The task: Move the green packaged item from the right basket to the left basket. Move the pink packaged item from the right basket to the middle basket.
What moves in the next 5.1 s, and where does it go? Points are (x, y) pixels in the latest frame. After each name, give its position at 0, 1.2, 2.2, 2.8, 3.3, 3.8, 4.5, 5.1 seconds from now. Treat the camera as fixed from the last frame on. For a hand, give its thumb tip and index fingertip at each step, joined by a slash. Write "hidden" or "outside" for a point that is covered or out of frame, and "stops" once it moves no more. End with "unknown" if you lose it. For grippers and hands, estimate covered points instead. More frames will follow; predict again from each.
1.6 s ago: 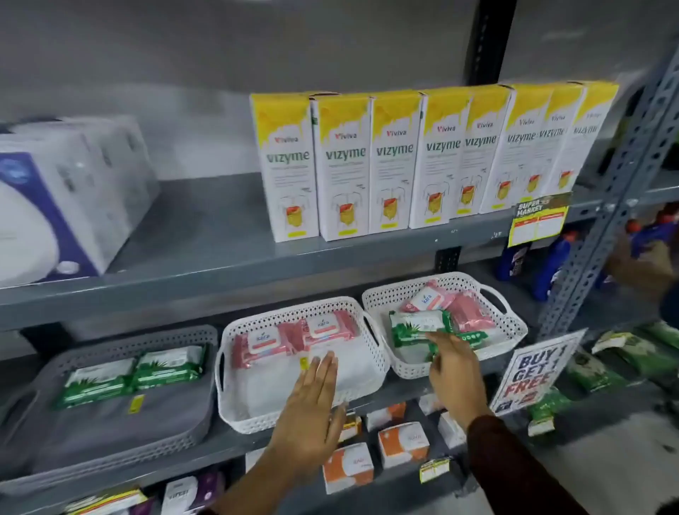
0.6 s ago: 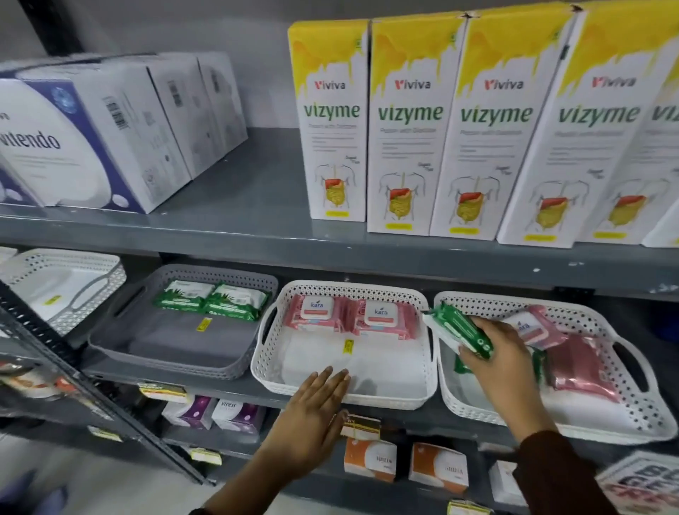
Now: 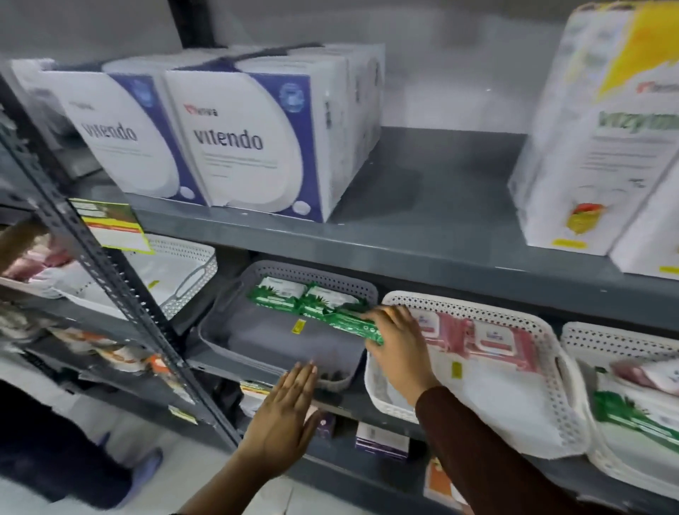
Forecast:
green wipes pack: (353, 324) (318, 316) stops
green wipes pack: (638, 411) (628, 403) (322, 321) (264, 315) stops
pink Kara wipes pack: (649, 374) (649, 374) hidden hidden (665, 377) (658, 369) (411, 350) (417, 363)
left hand: (322, 412)/(314, 369) (407, 432)/(381, 390) (279, 385)/(276, 362) (301, 405)/(300, 370) (460, 456)/(451, 420) (455, 456)/(460, 419) (429, 449)/(430, 415) (566, 493)/(550, 450)
right hand: (371, 347)/(364, 320) (641, 449)/(652, 392) (322, 349)/(336, 318) (308, 323)/(310, 308) (646, 405)/(672, 409) (658, 366)/(658, 379) (430, 376)/(422, 364) outside

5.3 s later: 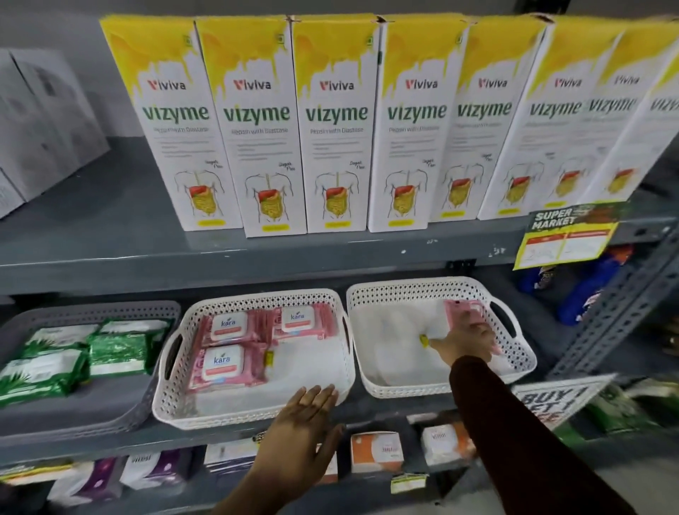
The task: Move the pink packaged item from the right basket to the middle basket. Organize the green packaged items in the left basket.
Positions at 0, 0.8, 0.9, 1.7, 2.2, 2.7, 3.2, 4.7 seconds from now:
green wipes pack: (120, 354) (120, 354) (120, 354) (128, 354) (113, 392) (120, 388) (121, 398) (106, 374)
green wipes pack: (38, 376) (38, 376) (38, 376) (46, 375) (44, 378) (65, 377) (54, 379) (31, 381)
pink Kara wipes pack: (469, 322) (288, 344) (287, 345) (301, 346) stops
left hand: (340, 429)/(338, 402) (268, 431)/(277, 404) (259, 434)/(268, 405) (6, 406)/(18, 387) (8, 412)/(26, 393) (6, 401)/(41, 358) (25, 403)/(47, 388) (17, 398)/(42, 367)
right hand: (424, 344)/(473, 319) (308, 330)/(305, 330) (300, 327)/(308, 327) (118, 357)/(116, 324) (113, 405)/(89, 408) (83, 398)/(100, 389) (113, 396)/(99, 380) (123, 383)/(94, 362)

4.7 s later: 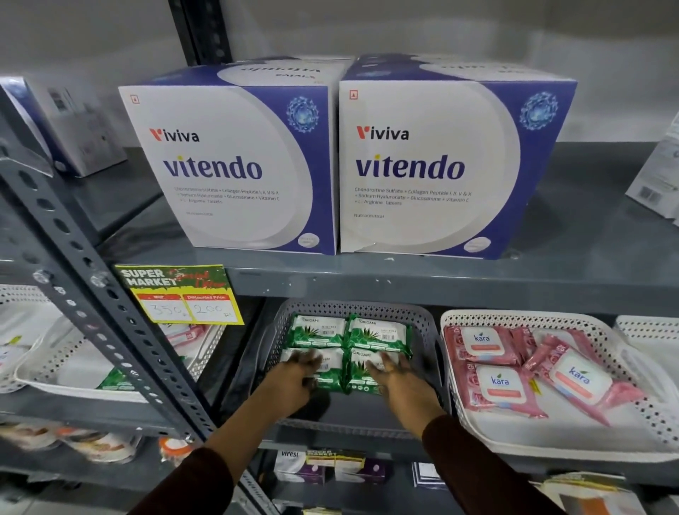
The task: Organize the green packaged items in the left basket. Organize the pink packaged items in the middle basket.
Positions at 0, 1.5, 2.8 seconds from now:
green wipes pack: (370, 371) (395, 373) (374, 371)
green wipes pack: (314, 366) (341, 370) (322, 366)
pink Kara wipes pack: (580, 379) (580, 391) (597, 393)
left hand: (311, 381)/(322, 354) (517, 397)/(513, 360) (316, 377)/(305, 350)
right hand: (398, 385)/(366, 358) (602, 402)/(569, 364) (391, 391)/(381, 353)

